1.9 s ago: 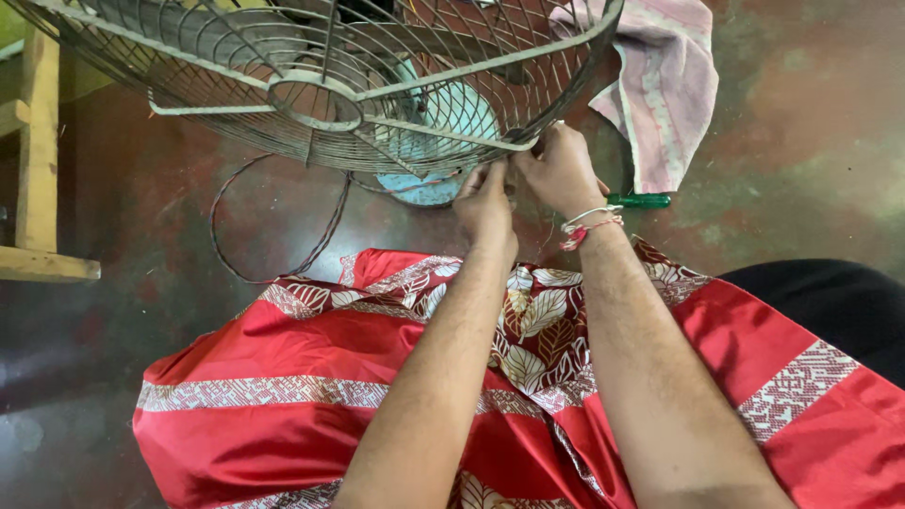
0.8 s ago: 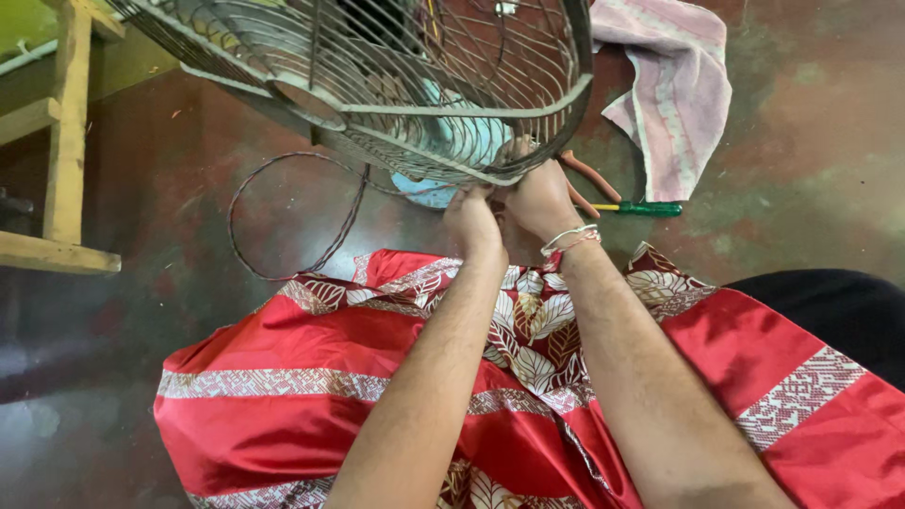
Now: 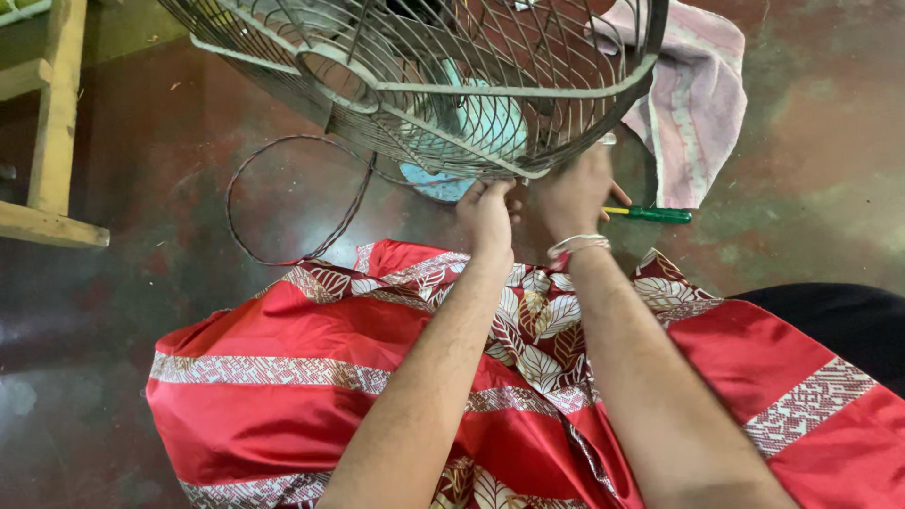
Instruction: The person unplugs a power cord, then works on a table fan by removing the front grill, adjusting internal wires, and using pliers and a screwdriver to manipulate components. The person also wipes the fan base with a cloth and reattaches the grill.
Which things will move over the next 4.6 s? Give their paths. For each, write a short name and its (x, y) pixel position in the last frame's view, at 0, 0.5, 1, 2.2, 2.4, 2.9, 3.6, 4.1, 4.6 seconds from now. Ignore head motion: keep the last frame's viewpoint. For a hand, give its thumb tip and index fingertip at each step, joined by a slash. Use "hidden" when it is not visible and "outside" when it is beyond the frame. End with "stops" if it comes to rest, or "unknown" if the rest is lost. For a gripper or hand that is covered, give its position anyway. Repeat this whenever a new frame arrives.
round wire front fan grill: (353, 73) (369, 70) (380, 65) (396, 80) (401, 79) (389, 77) (393, 69) stops
table fan with blue base: (445, 82) (436, 80) (407, 78) (415, 85) stops
right hand: (551, 152)/(567, 134) (540, 166)/(538, 165) (538, 157)/(532, 154) (527, 163)/(519, 150) (541, 168)/(528, 155) (527, 166)/(521, 157) (534, 175)/(532, 160) (520, 177)/(522, 166) (527, 182)/(543, 185)

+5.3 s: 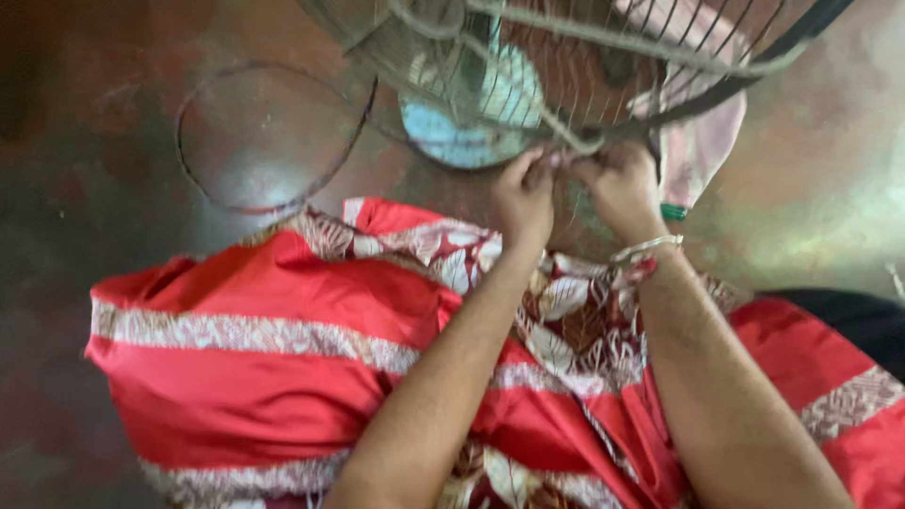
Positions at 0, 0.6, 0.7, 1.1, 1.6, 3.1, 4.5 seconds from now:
left hand: (552, 162)/(548, 153) (552, 161)/(553, 163) (550, 163)/(551, 165) (548, 165)/(550, 165) (550, 162)/(551, 165) (546, 166)/(549, 168) (520, 203)/(512, 165)
right hand: (575, 162)/(580, 164) (569, 174)/(573, 170) (571, 172)/(574, 166) (571, 164)/(579, 157) (571, 161)/(587, 171) (565, 166)/(570, 168) (557, 177)/(573, 152)

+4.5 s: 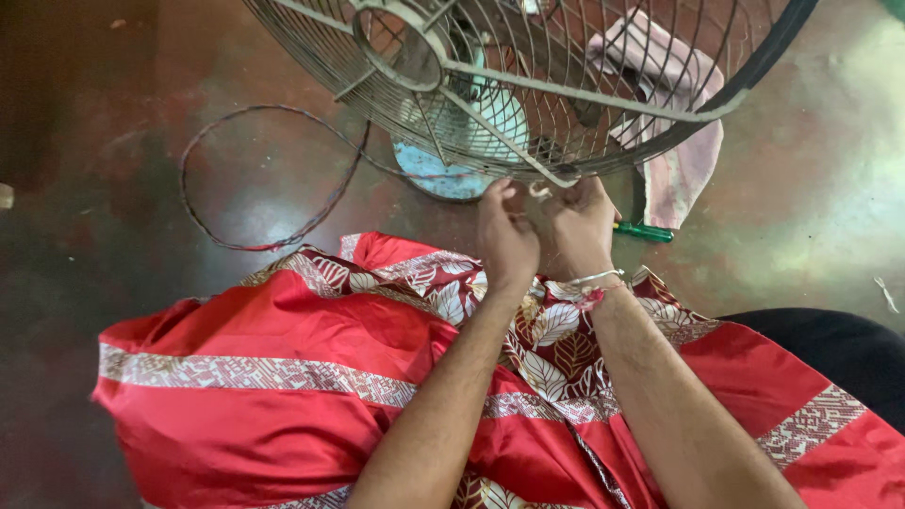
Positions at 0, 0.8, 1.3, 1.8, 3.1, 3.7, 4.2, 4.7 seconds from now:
round wire front fan grill: (424, 48) (500, 41) (526, 40) (513, 55) (513, 55) (513, 55) (478, 51) (342, 87)
table fan with blue base: (470, 68) (477, 16) (476, 28) (447, 42) (447, 42) (447, 42) (426, 45) (294, 72)
left hand: (510, 224)/(501, 189) (295, 103)/(291, 104) (307, 127)/(314, 107) (313, 135)/(306, 116) (458, 180)/(461, 178) (450, 180)/(453, 175) (330, 161)/(327, 149) (293, 127)/(323, 144)
right hand: (542, 199)/(556, 175) (612, 140)/(630, 119) (617, 142)/(641, 126) (483, 202)/(487, 194) (488, 217)/(485, 209) (491, 222)/(486, 212) (390, 215)/(384, 193) (239, 199)/(207, 177)

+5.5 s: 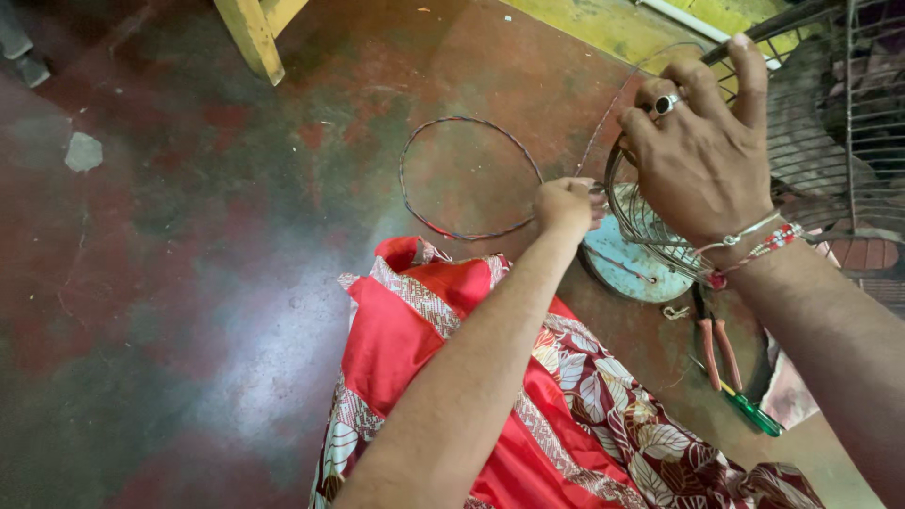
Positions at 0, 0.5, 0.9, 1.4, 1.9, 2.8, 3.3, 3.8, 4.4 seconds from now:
round wire front fan grill: (834, 191) (860, 199) outside outside outside outside outside outside outside
table fan with blue base: (756, 170) (796, 183) (878, 198) outside outside outside stops
left hand: (584, 183)/(597, 183) (584, 187)/(589, 189) (598, 153)/(591, 142) outside outside outside outside outside outside
right hand: (640, 126)/(644, 124) (657, 154)/(659, 110) (834, 181)/(885, 101) outside outside outside outside outside outside

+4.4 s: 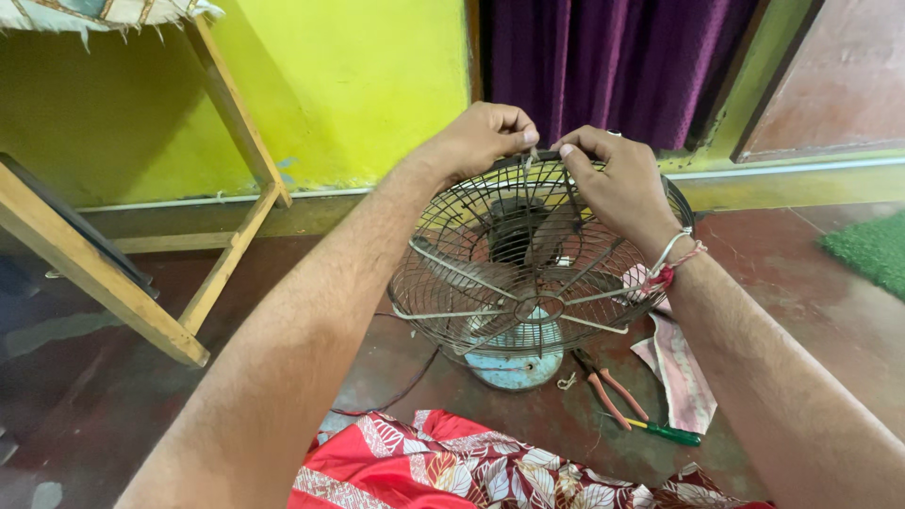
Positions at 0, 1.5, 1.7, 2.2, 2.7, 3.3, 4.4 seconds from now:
left hand: (539, 136)/(536, 148) (524, 138)/(520, 139) (524, 135)/(523, 133) (495, 126)/(493, 136) (521, 140)/(517, 147) (522, 145)/(509, 145) (528, 146)/(525, 145)
right hand: (568, 148)/(564, 148) (568, 147)/(563, 150) (566, 147)/(563, 151) (570, 148)/(565, 149) (560, 156)/(561, 151) (534, 157)/(550, 148) (537, 155)/(547, 154)

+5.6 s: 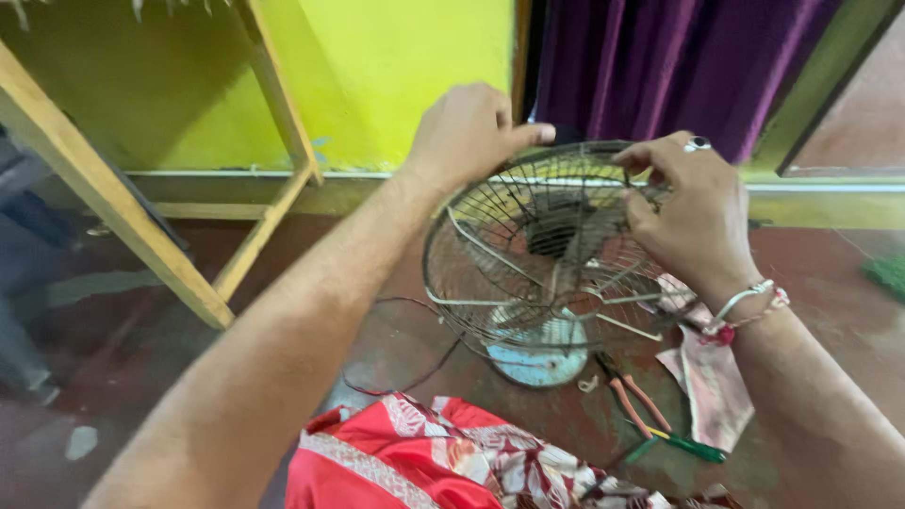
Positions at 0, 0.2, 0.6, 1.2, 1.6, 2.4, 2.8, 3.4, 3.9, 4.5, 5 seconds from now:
round wire front fan grill: (568, 266) (590, 260) (588, 260) (586, 260) (585, 265) (645, 274) (733, 292) (897, 334) outside (893, 436) (871, 409)
left hand: (555, 137)/(494, 150) (549, 163)/(479, 178) (535, 160)/(477, 183) (469, 140)/(444, 170) (535, 154)/(488, 155) (632, 242)/(587, 206) (768, 205)/(707, 179) outside/(875, 250) (895, 357)/(899, 354) (762, 469)/(795, 470) (669, 413)/(685, 387)
right hand: (626, 191)/(625, 162) (597, 189)/(614, 136) (577, 192)/(599, 143) (593, 181)/(609, 150) (594, 184)/(604, 154) (714, 203)/(728, 177) (847, 223)/(854, 220) outside outside outside (811, 444)/(845, 429)

